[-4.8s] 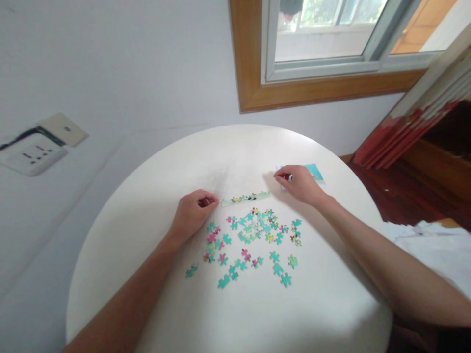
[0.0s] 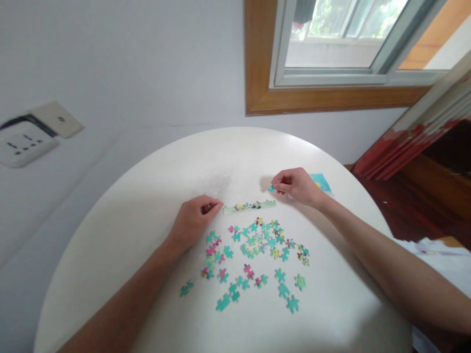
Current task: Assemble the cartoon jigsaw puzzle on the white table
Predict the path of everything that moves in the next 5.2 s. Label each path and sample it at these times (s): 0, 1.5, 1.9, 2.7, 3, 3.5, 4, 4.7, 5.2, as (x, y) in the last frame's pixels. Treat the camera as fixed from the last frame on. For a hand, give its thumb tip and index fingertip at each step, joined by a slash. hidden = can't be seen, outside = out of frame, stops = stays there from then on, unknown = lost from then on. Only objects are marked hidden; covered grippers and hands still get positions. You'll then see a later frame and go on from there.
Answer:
right hand: (273, 187)/(274, 188) (275, 192)/(271, 195) (276, 192)/(271, 195) (275, 191)/(273, 194) (276, 204)/(273, 197) (276, 205)/(273, 198) (277, 205)/(274, 199) (274, 204)/(272, 197) (277, 201)/(273, 194)

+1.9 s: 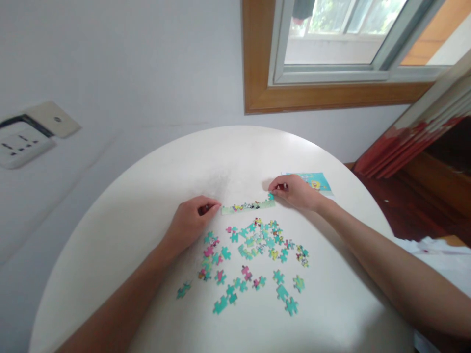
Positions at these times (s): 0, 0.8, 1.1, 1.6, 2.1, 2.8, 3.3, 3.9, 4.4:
left hand: (219, 207)/(220, 208) (219, 206)/(220, 208) (220, 207)/(220, 207) (223, 214)/(222, 208) (223, 214)/(222, 209) (224, 213)/(221, 208) (220, 205)/(219, 205) (209, 205)/(211, 202) (207, 206)/(205, 203)
right hand: (275, 192)/(270, 195) (274, 191)/(271, 194) (275, 204)/(272, 197) (275, 205)/(272, 198) (275, 205)/(273, 199) (273, 204)/(271, 197) (275, 201)/(271, 194) (275, 189)/(273, 193) (275, 188)/(274, 192)

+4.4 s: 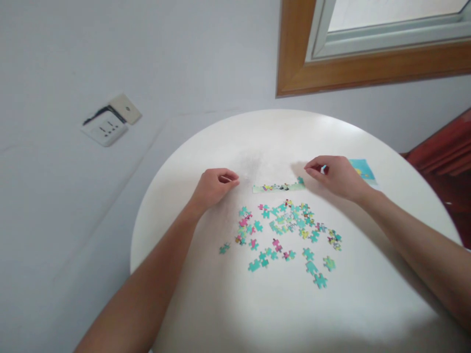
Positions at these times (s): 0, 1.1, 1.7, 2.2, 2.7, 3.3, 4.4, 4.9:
left hand: (240, 182)/(239, 181) (244, 213)/(245, 208) (249, 197)/(248, 199) (254, 196)/(253, 198) (260, 199)/(261, 200) stops
right hand: (307, 170)/(306, 175) (307, 170)/(305, 176) (307, 173)/(303, 176) (302, 178)/(298, 181) (302, 178)/(299, 182) (303, 177)/(300, 181) (296, 205)/(292, 210) (263, 267)/(264, 253)

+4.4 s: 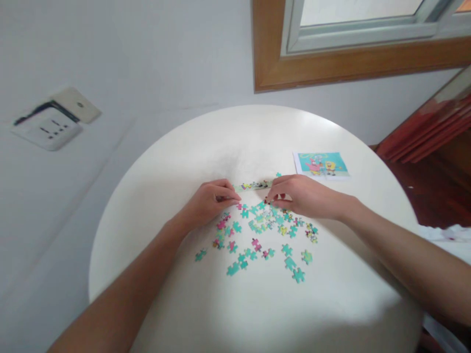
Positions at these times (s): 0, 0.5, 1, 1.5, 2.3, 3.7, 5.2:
teal jigsaw piece: (243, 261) (243, 261) (243, 266) (247, 179) (237, 184) stops
left hand: (239, 201)/(241, 203) (238, 200)/(241, 202) (236, 195)/(238, 196) (230, 194)/(236, 193) (230, 196)/(236, 195) (224, 185)/(229, 184) (227, 184)/(228, 182)
right hand: (274, 203)/(270, 209) (240, 272)/(242, 256) (240, 274)/(239, 273) (245, 175)/(244, 176) (236, 180)/(238, 184) (289, 156)/(283, 157) (283, 171)/(277, 176)

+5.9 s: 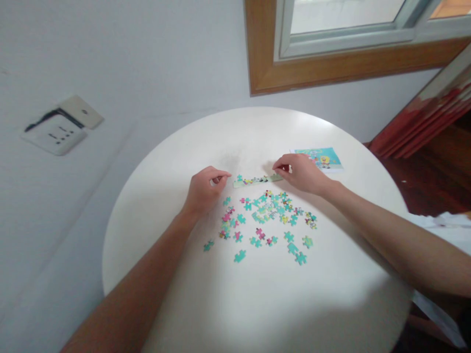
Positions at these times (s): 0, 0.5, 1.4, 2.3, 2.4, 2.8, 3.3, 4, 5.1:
teal jigsaw piece: (248, 206) (248, 206) (248, 206) (248, 206) (248, 206) (248, 206) (247, 205) (241, 171) (234, 180)
left hand: (225, 177)/(231, 177) (226, 179)/(231, 177) (229, 184)/(230, 183) stops
right hand: (279, 170)/(275, 175) (277, 172)/(273, 176) (284, 164)/(278, 166) (283, 166)/(277, 169) (281, 168)/(276, 171) (270, 179)/(265, 182) (251, 207)/(244, 208) (240, 169)/(240, 171) (238, 177)/(237, 181)

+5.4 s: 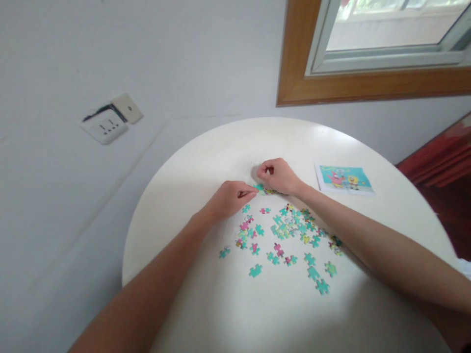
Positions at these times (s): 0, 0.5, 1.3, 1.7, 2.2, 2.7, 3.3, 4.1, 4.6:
right hand: (261, 175)/(260, 179) (300, 140)/(293, 145) (331, 168)/(322, 166) (331, 168)/(323, 167) (330, 170)/(321, 168) (329, 170)/(320, 169) (327, 171)/(320, 170) (325, 171)/(318, 172) (323, 173)/(318, 174)

